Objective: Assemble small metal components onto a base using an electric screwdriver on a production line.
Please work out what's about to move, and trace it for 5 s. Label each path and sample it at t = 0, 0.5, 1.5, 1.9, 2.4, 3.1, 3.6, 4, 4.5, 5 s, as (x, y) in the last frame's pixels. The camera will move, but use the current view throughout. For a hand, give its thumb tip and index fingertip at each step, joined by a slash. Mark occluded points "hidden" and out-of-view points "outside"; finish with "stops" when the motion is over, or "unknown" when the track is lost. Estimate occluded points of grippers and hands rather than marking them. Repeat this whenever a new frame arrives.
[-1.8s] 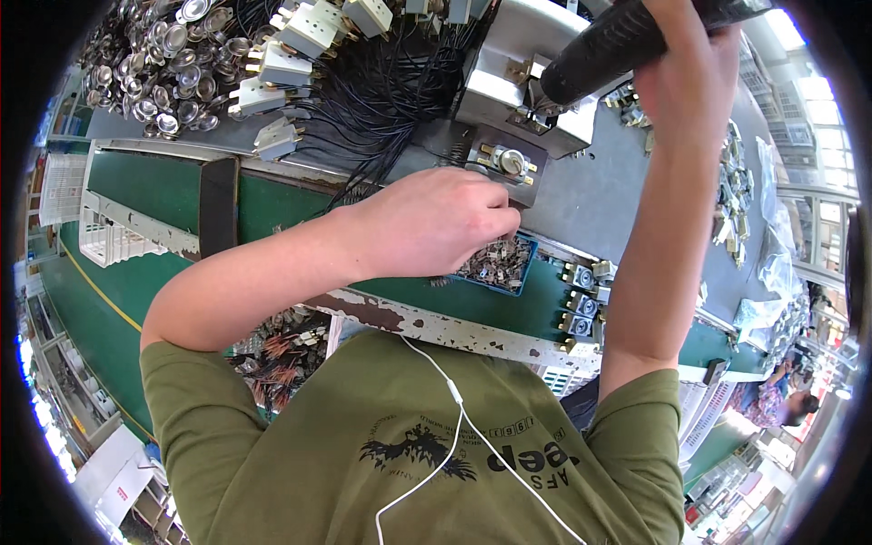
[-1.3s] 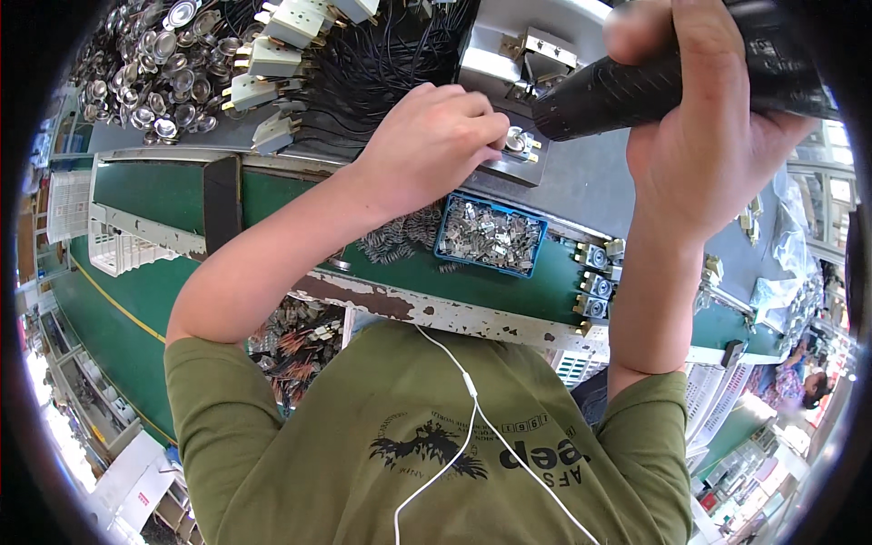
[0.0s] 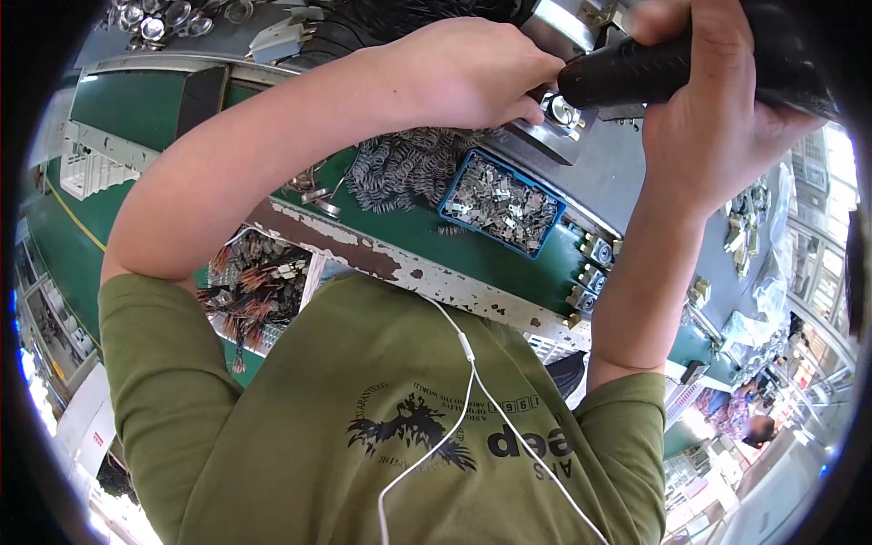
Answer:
black electric screwdriver: (695, 65) (802, 162) (761, 86) stops
thermostat base with brass terminals: hidden hidden hidden hidden hidden (635, 260) (634, 263) (589, 147) (559, 101) (558, 99)
small coil spring: hidden hidden hidden hidden hidden hidden hidden hidden (469, 97) (493, 91)
left hand: (532, 118)/(530, 90) (541, 128)/(548, 110) outside (456, 95)/(485, 76) (417, 244)/(442, 233) (432, 257)/(462, 250) (446, 151)/(476, 140) (452, 110)/(473, 96) (456, 107)/(464, 88) (476, 109)/(498, 67)

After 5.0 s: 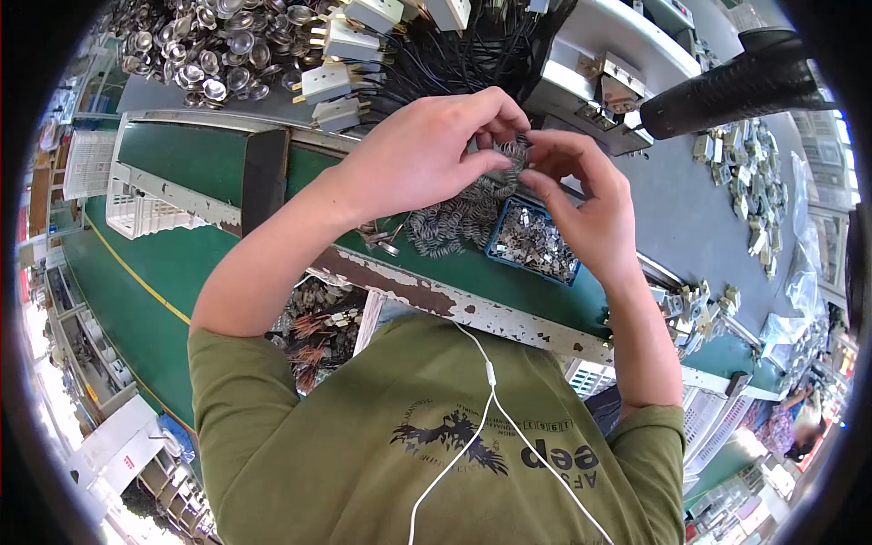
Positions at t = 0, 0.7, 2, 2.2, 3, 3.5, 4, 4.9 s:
small coil spring: (515, 147) hidden (524, 118) (529, 132) hidden hidden hidden hidden
round metal capsule with black lead: hidden hidden hidden hidden (390, 242) (510, 245) (623, 252) hidden
left hand: (503, 164)/(516, 126) (512, 145)/(523, 127) (509, 136)/(518, 102) (513, 135)/(520, 104) (358, 230)/(347, 220) (421, 201)/(423, 181) (564, 155)/(572, 134) (562, 154)/(567, 143)
right hand: (532, 174)/(531, 147) (556, 130)/(541, 156) (542, 136)/(540, 113) (532, 147)/(541, 128) (430, 230)/(407, 208) (541, 273)/(566, 233) (595, 253)/(590, 225) (590, 253)/(594, 237)

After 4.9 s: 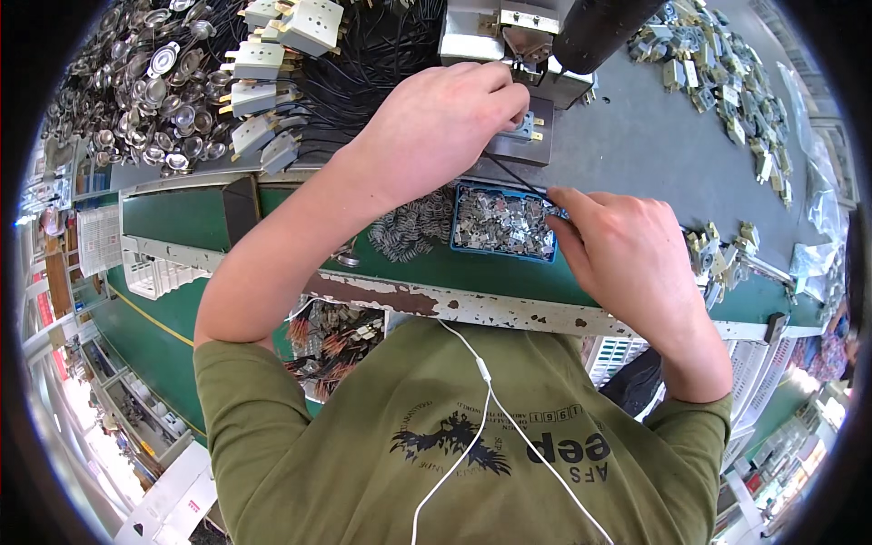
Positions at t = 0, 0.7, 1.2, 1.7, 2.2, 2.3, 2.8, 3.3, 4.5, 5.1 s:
black electric screwdriver: (599, 25) (599, 25) (599, 25) (599, 25) (599, 25) (599, 25) (599, 25) (599, 25) outside outside
round metal capsule with black lead: hidden (594, 155) (568, 163) (561, 151) (539, 156) (533, 169) (524, 171) (531, 102) (522, 122) (527, 122)
left hand: (504, 126)/(505, 113) (473, 162)/(495, 149) (469, 155)/(489, 143) (480, 157)/(488, 143) (476, 154)/(483, 142) (472, 160)/(475, 148) (498, 182)/(474, 156) (506, 133)/(521, 95) (499, 138)/(515, 114) (485, 129)/(507, 119)
right hand: (561, 224)/(563, 205) (577, 180)/(568, 124) (567, 174)/(548, 143) (574, 152)/(551, 130) (560, 146)/(535, 135) (538, 159)/(517, 148) (535, 185)/(515, 151) (642, 111)/(639, 65) unknown

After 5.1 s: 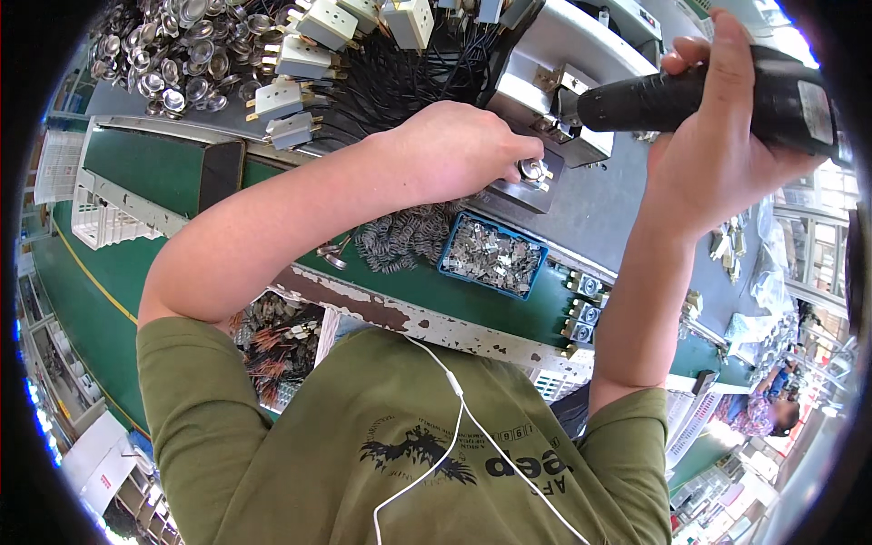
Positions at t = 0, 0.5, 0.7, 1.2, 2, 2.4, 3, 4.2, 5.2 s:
black electric screwdriver: (706, 101) (697, 111) (698, 155) (677, 147) (699, 155) (689, 168) (686, 166) (657, 145) (717, 129)
left hand: (493, 165)/(514, 161) (498, 169)/(521, 156) (507, 170)/(526, 154) (505, 175)/(520, 154) (509, 170)/(525, 153) (505, 174)/(523, 149) (507, 176)/(527, 152) (508, 177)/(523, 156) (489, 270)/(495, 259)
right hand: (713, 20)/(771, 47) (705, 26)/(736, 27) (749, 94)/(753, 82) (679, 80)/(687, 82) (779, 149)/(761, 96) (763, 151)/(754, 108) (728, 129)/(723, 110) (696, 94)/(685, 63) (765, 77)/(772, 77)

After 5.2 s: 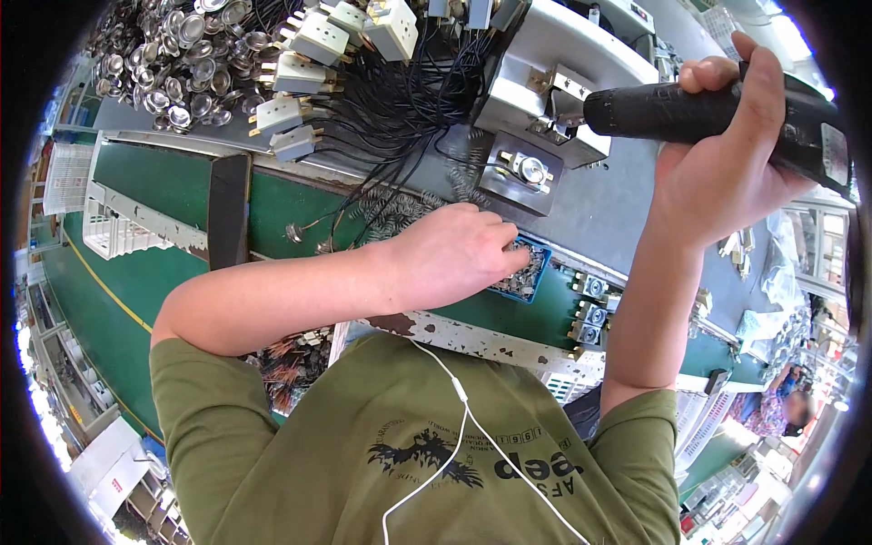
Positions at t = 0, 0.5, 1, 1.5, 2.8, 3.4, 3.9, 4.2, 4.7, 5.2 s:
black electric screwdriver: (715, 116) (685, 97) (681, 110) (706, 108) (655, 117) (616, 109) (594, 88) (720, 96) (731, 114) (664, 104)
thermostat base with brass terminals: (526, 170) (526, 170) (526, 170) (526, 170) (526, 170) (526, 170) (526, 170) (531, 188) hidden hidden
left hand: (494, 270)/(500, 258) (440, 172)/(459, 160) (469, 272)/(473, 265) (492, 273)/(499, 266) (498, 177)/(499, 164) (506, 170)/(502, 148) (504, 176)/(504, 153) (509, 188)/(537, 164) outside (455, 149)/(457, 146)
right hand: (758, 56)/(765, 57) (759, 158)/(763, 156) (754, 151)/(759, 149) (735, 42)/(750, 44) (626, 32)/(661, 31) (593, 31)/(602, 11) (607, 3)/outside (699, 24)/(704, 17) (711, 69)/(759, 65) (691, 231)/(748, 210)

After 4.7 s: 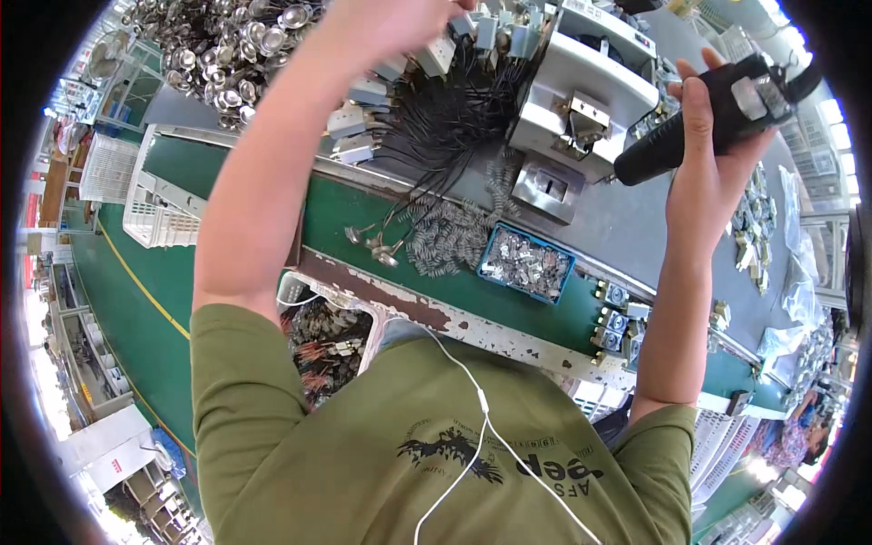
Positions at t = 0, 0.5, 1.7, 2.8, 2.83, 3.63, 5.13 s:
black electric screwdriver: (711, 117) (655, 118) stops
thermostat base with brass terminals: hidden hidden (679, 265) (559, 184) stops
round metal capsule with black lead: hidden hidden hidden hidden hidden (599, 244) (618, 227)
left hand: (471, 3)/outside (492, 165)/(494, 162) (493, 170)/(507, 157) (421, 163)/(436, 153) (415, 173)/(430, 164) (475, 178)/(494, 164) (541, 207)/(540, 194)
right hand: (689, 82)/(735, 71) (692, 229)/(741, 203) (662, 297)/(672, 269) (454, 256)/(432, 238) (448, 253)/(428, 235) (565, 251)/(572, 230) (600, 232)/(607, 199)

